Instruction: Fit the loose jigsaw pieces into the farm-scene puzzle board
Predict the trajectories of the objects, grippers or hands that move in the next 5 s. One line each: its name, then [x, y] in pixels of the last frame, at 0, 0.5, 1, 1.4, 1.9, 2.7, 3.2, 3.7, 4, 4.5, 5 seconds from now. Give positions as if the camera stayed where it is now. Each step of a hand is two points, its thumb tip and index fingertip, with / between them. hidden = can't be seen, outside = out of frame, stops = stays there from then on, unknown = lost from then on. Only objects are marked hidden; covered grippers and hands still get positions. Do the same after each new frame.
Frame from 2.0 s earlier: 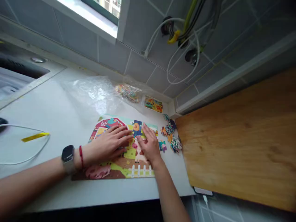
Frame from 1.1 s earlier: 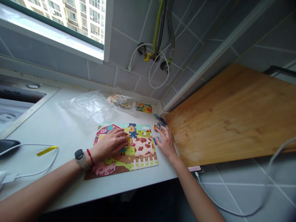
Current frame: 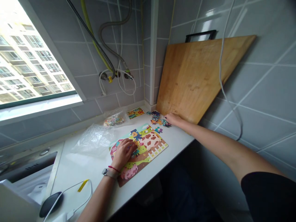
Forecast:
stack of mostly teal jigsaw pieces: [166, 123] [165, 122] [163, 121] [152, 123] [130, 127] [117, 135] [122, 138] [121, 140] [118, 140] stops
dark blue corner jigsaw piece: hidden hidden hidden hidden hidden hidden [125, 136] [127, 133] [127, 129] [125, 125] [131, 123]
left hand: [134, 145]/[136, 144] [132, 144]/[135, 144] [133, 144]/[136, 144] [133, 144]/[136, 143] [128, 139]/[123, 132] [116, 134]/[113, 134] [128, 140]/[125, 138] [124, 137]/[121, 136] [119, 137]/[116, 136] [121, 136]/[118, 135] [120, 136]/[113, 139]
right hand: [165, 122]/[165, 119] [165, 115]/[163, 113] [166, 127]/[158, 116] [164, 119]/[160, 115] [133, 131]/[125, 125] [129, 144]/[121, 129] [125, 135]/[126, 135] [127, 132]/[127, 132] [129, 129]/[129, 129] [128, 132]/[124, 129] [128, 135]/[129, 140]

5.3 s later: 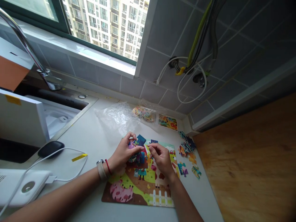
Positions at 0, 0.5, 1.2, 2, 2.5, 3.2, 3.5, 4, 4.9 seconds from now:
stack of mostly teal jigsaw pieces: [136, 152] [139, 154] [138, 154] [146, 162] [149, 165] [145, 161] [146, 164] [148, 170] [146, 167]
dark blue corner jigsaw piece: [166, 137] [173, 139] [170, 147] stops
purple spotted jigsaw piece with dark edge: hidden hidden hidden hidden [175, 162] [192, 164] hidden hidden [169, 172]
pink-purple jigsaw piece: hidden hidden hidden hidden hidden hidden [149, 157] [158, 154] [162, 153]
left hand: [143, 146]/[136, 140] [146, 152]/[143, 144] [145, 148]/[141, 142] [155, 159]/[153, 146] [157, 166]/[157, 149] [152, 145]/[149, 139] [154, 148]/[152, 144] [156, 155]/[158, 151] [155, 148]/[154, 148]
right hand: [150, 146]/[147, 148] [176, 140]/[177, 135] [170, 147]/[170, 141] [160, 157]/[155, 154] [161, 155]/[160, 153] [173, 147]/[175, 160] [163, 155]/[160, 156] [161, 155]/[162, 154] [164, 152]/[164, 152]

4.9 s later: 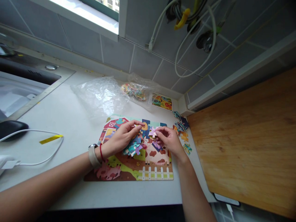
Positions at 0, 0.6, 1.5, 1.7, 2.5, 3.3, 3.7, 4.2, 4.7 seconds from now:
purple spotted jigsaw piece with dark edge: [158, 145] [158, 145] [158, 145] [158, 145] [164, 147] [163, 147] [161, 149] [158, 152] [158, 152]
pink-purple jigsaw piece: [154, 132] [159, 143] [162, 137] stops
left hand: [145, 125]/[145, 127] [144, 125]/[142, 128] [146, 129]/[143, 134] [146, 128]/[142, 134] [146, 128]/[142, 134] [145, 128]/[142, 135] [145, 128]/[142, 135] stops
right hand: [155, 130]/[156, 131] [161, 143]/[161, 142] [165, 138]/[167, 133] [164, 141]/[166, 138] [160, 153]/[164, 146] [161, 153]/[164, 145] [159, 154]/[161, 145] [164, 141]/[163, 142] [178, 131]/[176, 132]

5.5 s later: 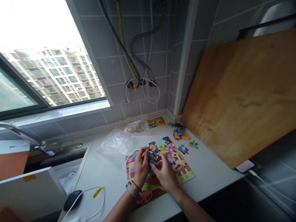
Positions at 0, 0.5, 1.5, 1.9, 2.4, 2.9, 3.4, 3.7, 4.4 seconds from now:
stack of mostly teal jigsaw pieces: [152, 161] [192, 157] [202, 157] stops
teal and purple jigsaw piece: [184, 149] [184, 149] [184, 149] [183, 150] [182, 152] [173, 172] [176, 161] [175, 163] [185, 148]
blue jigsaw piece with orange markings: hidden hidden hidden hidden hidden hidden [146, 162] [146, 162] [150, 171]
left hand: [148, 148]/[150, 150] [178, 162]/[177, 152] [182, 156]/[186, 147] [184, 153]/[188, 144] [181, 148]/[178, 142] [170, 164]/[166, 157] [148, 180]/[146, 167] [149, 180]/[150, 167] [153, 193]/[156, 179]
right hand: [152, 163]/[154, 156] [192, 157]/[192, 147] [212, 156]/[207, 153] [217, 159]/[213, 160] [217, 163]/[213, 163] [179, 175]/[173, 173] [181, 164]/[176, 163] [179, 165]/[175, 164] [189, 155]/[186, 147]

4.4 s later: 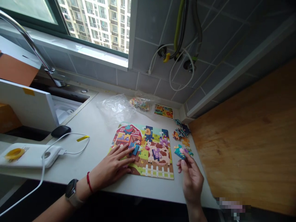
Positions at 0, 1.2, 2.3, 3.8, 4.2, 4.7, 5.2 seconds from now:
purple spotted jigsaw piece with dark edge: [156, 154] [156, 154] [156, 154] [156, 164] stops
blue jigsaw piece with orange markings: [135, 149] [132, 154] [129, 156] [156, 150] stops
bunch of dark blue jigsaw pieces: [183, 130] [183, 130] [183, 130] [183, 130] [185, 130] [188, 144] [190, 144]
left hand: [128, 167]/[136, 159] [126, 166]/[133, 163] [122, 162]/[126, 165] [152, 145]/[156, 146] [153, 145]/[156, 148] [152, 144]/[155, 148] [150, 142]/[155, 147]
right hand: [182, 160]/[182, 151] [159, 147]/[156, 139] [155, 166]/[150, 159] [171, 143]/[171, 143] [172, 137]/[174, 128] [186, 144]/[185, 137] [194, 146]/[187, 141]

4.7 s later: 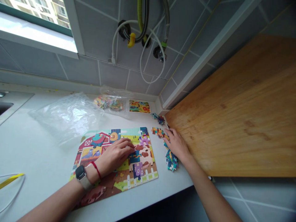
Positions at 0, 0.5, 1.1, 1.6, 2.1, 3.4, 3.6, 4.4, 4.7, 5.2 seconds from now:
blue jigsaw piece with orange markings: [135, 157] [134, 157] [134, 157] [134, 157] [134, 157] [131, 156] [130, 155] stops
bunch of dark blue jigsaw pieces: [167, 136] [169, 135] [166, 132] [163, 124] [161, 126] stops
left hand: [131, 150]/[135, 153] [128, 149]/[134, 152] [128, 149]/[133, 152] [127, 148]/[133, 152] [129, 148]/[133, 151] [128, 154]/[129, 142] [126, 157]/[128, 146] [127, 159]/[129, 157] [127, 158]/[131, 153] [128, 160]/[129, 157]
right hand: [165, 137]/[164, 129] [172, 137]/[166, 133] [166, 138]/[166, 132] [163, 130]/[164, 120] [171, 167]/[167, 147] [135, 163]/[134, 150] [137, 160]/[137, 153] [138, 157]/[131, 153] [138, 160]/[132, 151] [141, 158]/[137, 150]

